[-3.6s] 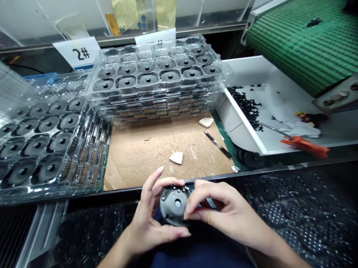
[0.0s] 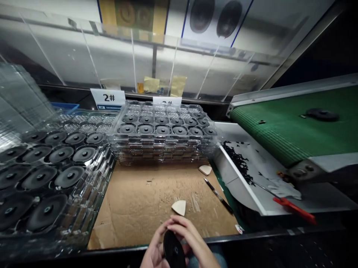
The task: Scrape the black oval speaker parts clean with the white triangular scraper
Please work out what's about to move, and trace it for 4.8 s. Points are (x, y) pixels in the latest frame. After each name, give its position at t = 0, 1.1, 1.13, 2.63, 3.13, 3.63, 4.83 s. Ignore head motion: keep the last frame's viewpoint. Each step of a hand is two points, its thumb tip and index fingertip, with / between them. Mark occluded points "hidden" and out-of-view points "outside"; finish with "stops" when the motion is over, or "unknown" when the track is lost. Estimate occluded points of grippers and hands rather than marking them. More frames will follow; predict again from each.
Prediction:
black oval speaker part: (174, 250) (169, 203) (167, 206) (183, 241) hidden hidden (179, 233)
white triangular scraper: (179, 208) (167, 204) (170, 210) (195, 212) (189, 220) hidden (192, 235)
left hand: (167, 254)/(170, 222) (166, 209)/(166, 195) (166, 209)/(166, 196) (177, 241)/(186, 223) unknown
right hand: (173, 265)/(166, 227) (176, 207)/(166, 197) (173, 209)/(163, 201) (202, 219)/(190, 209) (194, 227)/(177, 234) (190, 232)/(173, 237) (196, 233)/(183, 233)

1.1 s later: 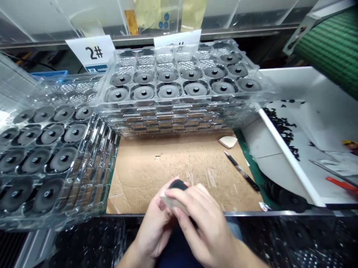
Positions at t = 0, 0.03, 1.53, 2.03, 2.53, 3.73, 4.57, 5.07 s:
black oval speaker part: (178, 191) (175, 194) (195, 249) hidden hidden (189, 239) (202, 257) (194, 248)
white triangular scraper: (172, 204) (176, 212) (209, 208) (197, 228) hidden (203, 241) (238, 236) (202, 223)
left hand: (173, 200)/(174, 178) (173, 201)/(174, 179) (186, 259)/(200, 218) unknown
right hand: (185, 207)/(170, 195) (182, 209)/(167, 199) (224, 223)/(207, 208) (215, 260)/(185, 256) outside/(179, 260) (215, 247)/(195, 243) (266, 263)/(241, 240) (215, 239)/(190, 236)

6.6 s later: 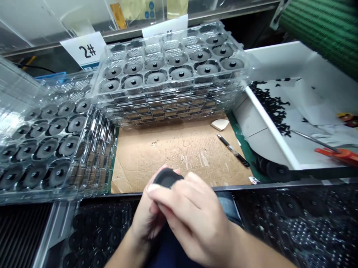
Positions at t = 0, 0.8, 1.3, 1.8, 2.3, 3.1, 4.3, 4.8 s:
black oval speaker part: (167, 182) (168, 186) (172, 194) (170, 220) (163, 192) (172, 200) (146, 216) hidden
white triangular scraper: (154, 188) (159, 194) (187, 195) (186, 178) (185, 167) (187, 168) (187, 168) hidden
left hand: (166, 195)/(168, 170) (162, 201)/(166, 170) (162, 214)/(170, 173) (161, 200)/(177, 179) (143, 184)/(172, 175) (177, 216)/(157, 175) (134, 219)/(139, 222) outside
right hand: (174, 202)/(158, 194) (172, 206)/(156, 200) (193, 194)/(178, 190) (169, 190)/(155, 197) (193, 172)/(183, 166) (197, 202)/(187, 188) unknown

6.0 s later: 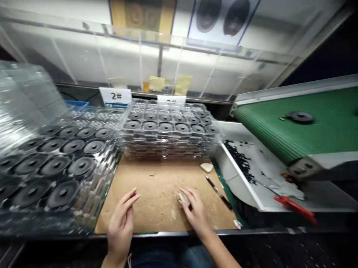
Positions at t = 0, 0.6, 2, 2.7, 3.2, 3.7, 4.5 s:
white triangular scraper: (183, 199) (194, 196) (194, 196) (178, 205) (159, 244) (157, 212) (169, 217)
black oval speaker part: (300, 117) hidden (170, 241) (148, 227) (155, 232) (157, 245) (173, 267)
left hand: (132, 207)/(139, 197) (148, 195)/(151, 191) (169, 255)/(165, 219) (136, 228)/(144, 211) (157, 228)/(157, 210) (163, 233)/(164, 213) (171, 227)/(183, 233)
right hand: (181, 199)/(181, 190) (271, 116)/(271, 111) (189, 210)/(187, 200) (178, 206)/(178, 201) (160, 236)/(148, 234) (170, 228)/(158, 219) (179, 216)/(168, 217)

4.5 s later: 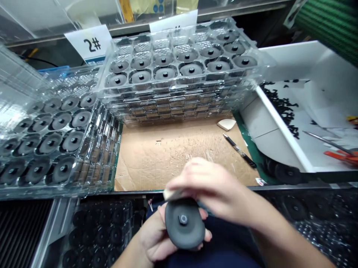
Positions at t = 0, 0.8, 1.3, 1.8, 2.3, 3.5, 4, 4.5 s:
white triangular scraper: (172, 194) (204, 168) (179, 181) (182, 177) (185, 173) (197, 194) (189, 195) (162, 181)
black oval speaker part: (184, 222) (186, 200) (178, 203) (171, 205) (166, 186) (175, 198) (181, 212) (175, 200)
left hand: (176, 203)/(192, 205) (180, 204)/(189, 180) unknown
right hand: (184, 195)/(169, 195) (204, 176)/(194, 168) (181, 195)/(166, 199) (173, 184)/(161, 187) (184, 179)/(175, 170) (204, 185)/(196, 179) (192, 196)/(174, 200) (185, 184)/(167, 183)

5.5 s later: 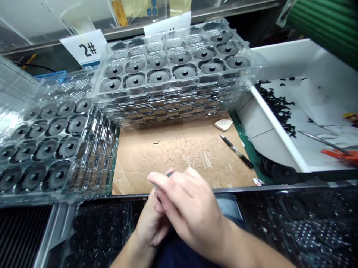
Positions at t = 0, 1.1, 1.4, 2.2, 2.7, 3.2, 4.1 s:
white triangular scraper: hidden (186, 187) (184, 182) (171, 211) (187, 175) (159, 216) (141, 199)
black oval speaker part: hidden (157, 185) (153, 179) (165, 196) (168, 208) (171, 200) hidden
right hand: (169, 195)/(156, 186) (192, 193)/(177, 186) (190, 180)/(182, 177) (179, 205)/(163, 201) (192, 176)/(180, 172) (184, 213)/(164, 217) (162, 187)/(147, 188)

